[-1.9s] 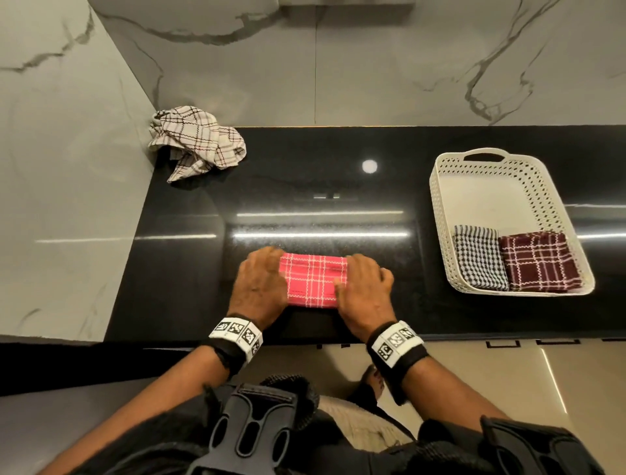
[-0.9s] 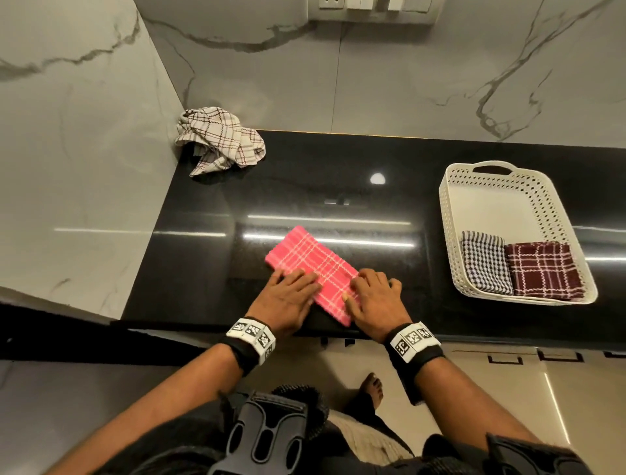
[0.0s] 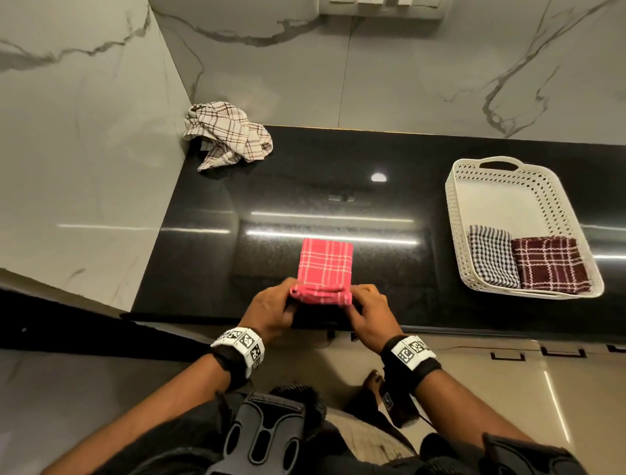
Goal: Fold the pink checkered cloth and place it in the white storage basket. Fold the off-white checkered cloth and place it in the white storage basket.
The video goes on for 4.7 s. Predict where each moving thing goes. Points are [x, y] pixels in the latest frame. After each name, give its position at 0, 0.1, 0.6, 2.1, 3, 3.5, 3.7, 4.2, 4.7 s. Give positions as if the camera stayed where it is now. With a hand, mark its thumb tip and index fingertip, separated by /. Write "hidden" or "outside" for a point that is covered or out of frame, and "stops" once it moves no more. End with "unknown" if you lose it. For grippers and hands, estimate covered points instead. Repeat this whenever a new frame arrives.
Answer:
pink checkered cloth: [324, 272] [326, 268] [330, 263] [331, 270] [530, 189] [509, 217] [511, 216] [505, 216] [505, 216]
left hand: [297, 305]/[304, 288] [303, 280]/[301, 274] [313, 249]/[305, 257] [324, 260]/[314, 256] [512, 176]/[512, 172] [492, 206]/[486, 205] [493, 200]/[480, 195] [342, 172]/[344, 172] [230, 162]/[239, 143]
right hand: [342, 298]/[337, 293] [340, 283]/[340, 288] [348, 260]/[354, 270] [346, 276]/[346, 277] [545, 200]/[544, 196] [530, 227]/[530, 228] [533, 217]/[540, 220] [385, 205]/[385, 195] [300, 239]/[303, 209]

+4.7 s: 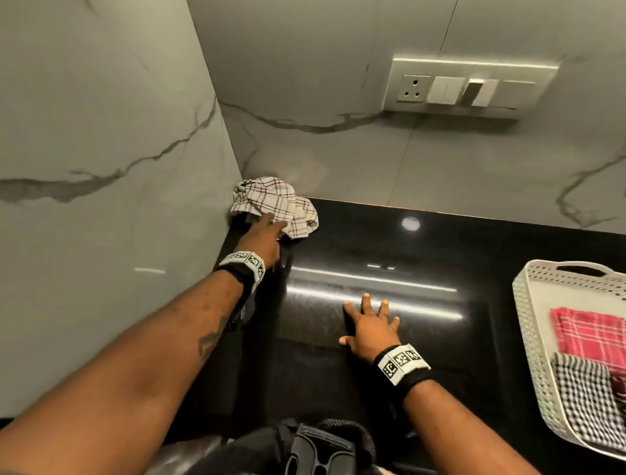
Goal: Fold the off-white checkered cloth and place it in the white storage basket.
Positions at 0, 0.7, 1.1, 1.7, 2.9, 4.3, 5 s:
off-white checkered cloth: [274, 205] [278, 220] [318, 264] [333, 278] [340, 267] [338, 267] [344, 351]
left hand: [273, 245]/[284, 224] [305, 250]/[309, 243] [347, 279]/[343, 276] [372, 273]/[362, 254] [294, 191]/[284, 195] [208, 334]/[214, 327] outside
right hand: [342, 339]/[346, 300] [341, 341]/[346, 302] [361, 282]/[355, 282] [386, 253]/[372, 242] [398, 254]/[399, 259] [483, 350]/[472, 337] outside

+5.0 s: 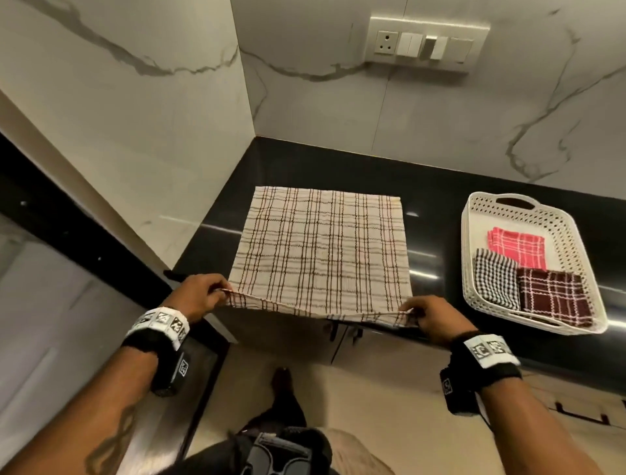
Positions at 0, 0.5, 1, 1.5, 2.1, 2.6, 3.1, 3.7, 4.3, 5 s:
off-white checkered cloth: [322, 253] [324, 233] [325, 237] [325, 238] [327, 235] [330, 231] [329, 232] [331, 235] [327, 228] [327, 209]
left hand: [225, 296]/[230, 295] [247, 193]/[249, 194] [261, 192]/[261, 194] [268, 193]/[264, 187] [286, 218]/[283, 197] [320, 235]/[323, 216] [303, 237]/[301, 214] [268, 252]/[260, 230] [274, 217]/[274, 215] [297, 248]/[303, 242]
right hand: [411, 322]/[399, 318] [407, 211]/[407, 210] [403, 209]/[400, 209] [404, 214]/[409, 204] [366, 227]/[389, 214] [322, 238]/[332, 220] [340, 238]/[356, 224] [381, 267]/[401, 250] [352, 231]/[369, 232] [339, 202]/[349, 182]

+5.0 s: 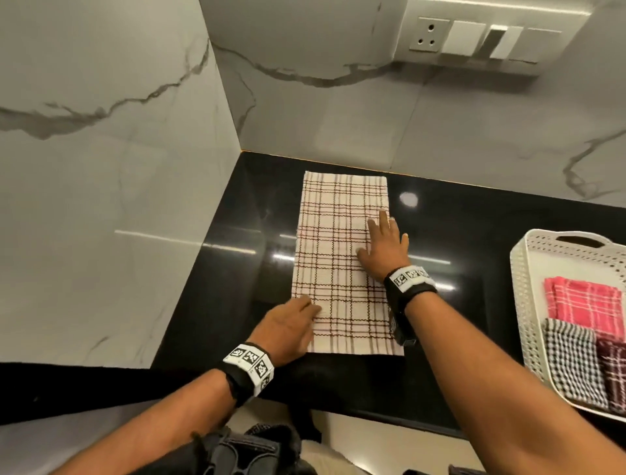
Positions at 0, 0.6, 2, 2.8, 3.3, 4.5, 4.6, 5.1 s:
off-white checkered cloth: [344, 262] [354, 297] [357, 313] [356, 303] [353, 302] [357, 302] stops
left hand: [312, 325]/[317, 311] [328, 404]/[313, 380] [316, 258]/[315, 259] [325, 246]/[323, 247] [348, 268]/[355, 243] [338, 303]/[336, 270] [353, 310]/[354, 278] [330, 325]/[327, 290]
right hand: [358, 250]/[368, 221] [386, 412]/[396, 382] [411, 267]/[406, 268] [414, 263]/[407, 266] [372, 265]/[375, 242] [380, 298]/[399, 269] [361, 307]/[373, 276] [389, 319]/[411, 289]

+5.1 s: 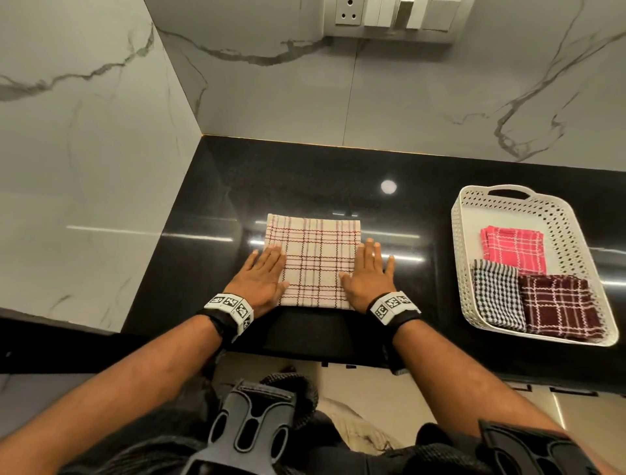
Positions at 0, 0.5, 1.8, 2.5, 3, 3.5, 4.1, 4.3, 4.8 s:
off-white checkered cloth: [313, 261] [312, 263] [309, 301] [310, 292] [308, 292] [314, 290] [311, 291] [312, 301] [314, 296]
left hand: [287, 281]/[284, 252] [284, 295]/[279, 264] [265, 309]/[258, 311] [266, 276]/[254, 283] [305, 307]/[301, 277] [296, 302]/[300, 273] [311, 369]/[314, 305] [304, 361]/[312, 315] [302, 317]/[300, 308]
right hand: [340, 273]/[361, 246] [340, 295]/[358, 265] [361, 314]/[354, 311] [361, 280]/[363, 283] [305, 303]/[307, 271] [333, 297]/[336, 269] [333, 362]/[324, 300] [345, 365]/[323, 316] [320, 324]/[319, 306]

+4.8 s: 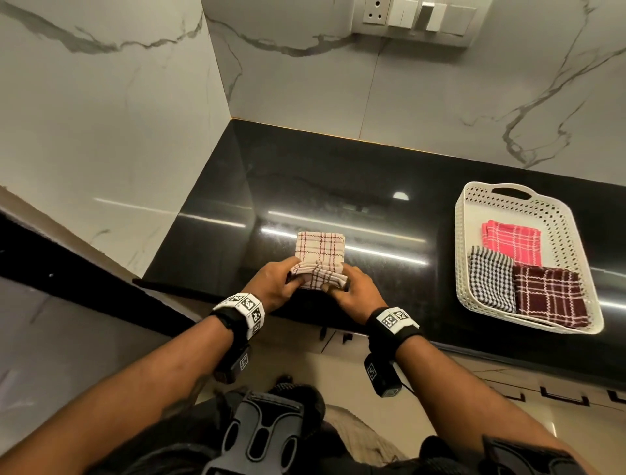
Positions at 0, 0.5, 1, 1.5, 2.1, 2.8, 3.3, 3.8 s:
off-white checkered cloth: [320, 261] [319, 252] [317, 246] [318, 248] [322, 247] [322, 249] [448, 220] [528, 234]
left hand: [307, 279]/[305, 272] [305, 235]/[298, 238] [304, 236]/[298, 224] [302, 255]/[297, 227] [308, 254]/[314, 229] [316, 241]/[314, 240] [439, 205]/[444, 187] [515, 222]/[512, 210]
right hand: [323, 286]/[324, 272] [334, 241]/[339, 249] [336, 232]/[344, 227] [323, 254]/[348, 228] [320, 252]/[346, 228] [328, 255]/[333, 252] [460, 228]/[463, 222] [551, 235]/[552, 237]

